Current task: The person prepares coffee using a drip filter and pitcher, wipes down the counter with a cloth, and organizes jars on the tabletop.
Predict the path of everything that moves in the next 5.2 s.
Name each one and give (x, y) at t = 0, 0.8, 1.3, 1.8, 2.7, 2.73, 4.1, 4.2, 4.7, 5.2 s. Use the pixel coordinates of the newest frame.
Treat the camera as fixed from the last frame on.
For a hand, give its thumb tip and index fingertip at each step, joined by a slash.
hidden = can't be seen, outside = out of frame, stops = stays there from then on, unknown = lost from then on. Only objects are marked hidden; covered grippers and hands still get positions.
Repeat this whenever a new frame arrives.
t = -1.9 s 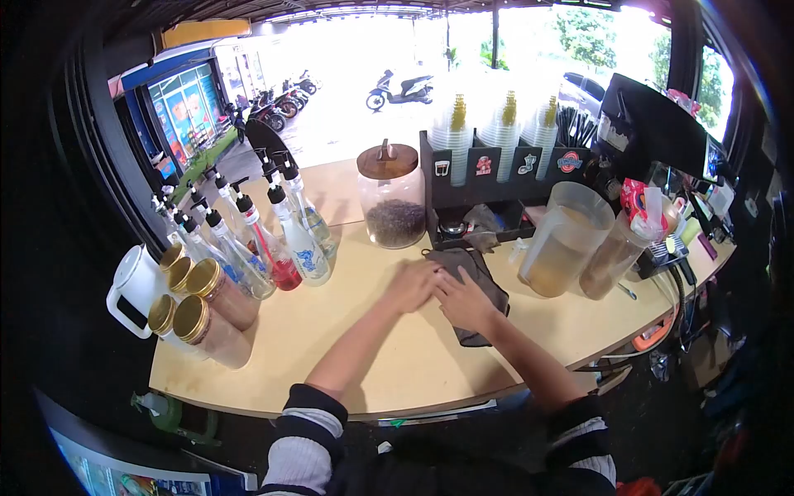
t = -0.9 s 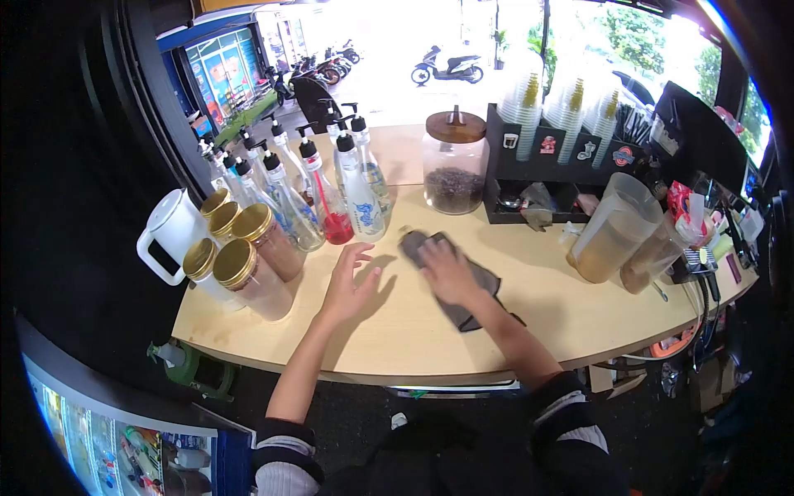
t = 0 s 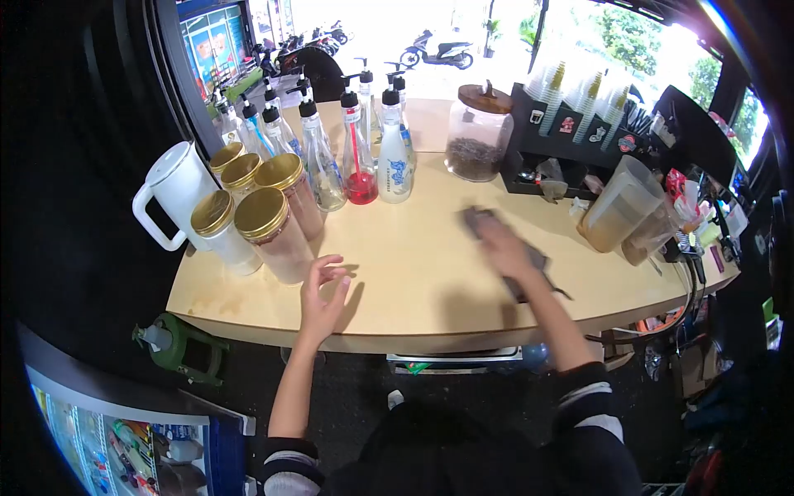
dark grey cloth: (511, 254) (530, 304) (366, 349) (402, 354) (418, 413) (411, 413) (457, 265) (449, 266) (440, 265) (440, 265)
left hand: (347, 278)/(339, 258) (344, 381)/(333, 365) (318, 367)/(309, 347) (350, 353)/(352, 343) (363, 400)/(359, 393) (359, 398)/(355, 391) (416, 254)/(403, 225) (444, 288)/(434, 254) (291, 246)/(243, 234) (301, 241)/(240, 230)
right hand: (483, 244)/(478, 223) (519, 298)/(526, 277) (358, 362)/(346, 348) (429, 375)/(429, 343) (489, 403)/(494, 393) (488, 404)/(494, 395) (500, 242)/(499, 222) (490, 266)/(480, 241) (385, 246)/(374, 215) (289, 208)/(293, 162)

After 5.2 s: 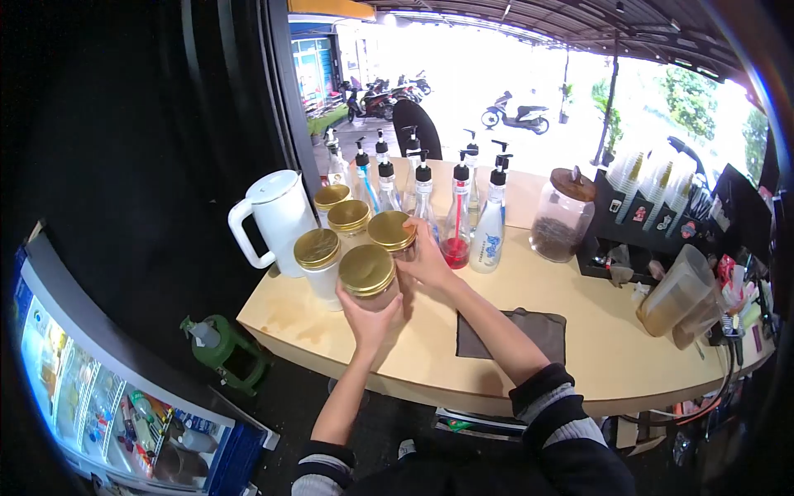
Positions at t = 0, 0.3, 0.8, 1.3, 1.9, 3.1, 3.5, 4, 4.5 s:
gold-lidded jar of light brown powder: (370, 279) (366, 299) (525, 306) (660, 343) (676, 335) stops
gold-lidded jar of dark brown powder: (395, 242) (405, 248) (590, 308) (699, 355) (702, 341) stops
gold-lidded jar of white powder: (320, 262) (320, 262) (320, 262) (320, 262) (320, 262) (323, 263) (301, 268) (414, 278) (608, 279)
gold-lidded jar of beige powder: (351, 227) (351, 227) (351, 227) (351, 227) (351, 227) (353, 236) (351, 236) (493, 275) (639, 313)
left hand: (401, 295)/(344, 271) (400, 315)/(346, 290) (545, 336)/(534, 293) (668, 366)/(667, 324) (679, 360)/(676, 312) (344, 278)/(297, 249) (326, 287)/(284, 255) (425, 312)/(403, 262) (609, 298)/(598, 255)
right hand: (394, 262)/(405, 221) (393, 264)/(424, 229) (583, 321)/(623, 293) (695, 353)/(720, 344) (697, 344)/(719, 334) (354, 265)/(375, 231) (338, 249)/(372, 211) (472, 303)/(515, 254) (618, 325)/(653, 302)

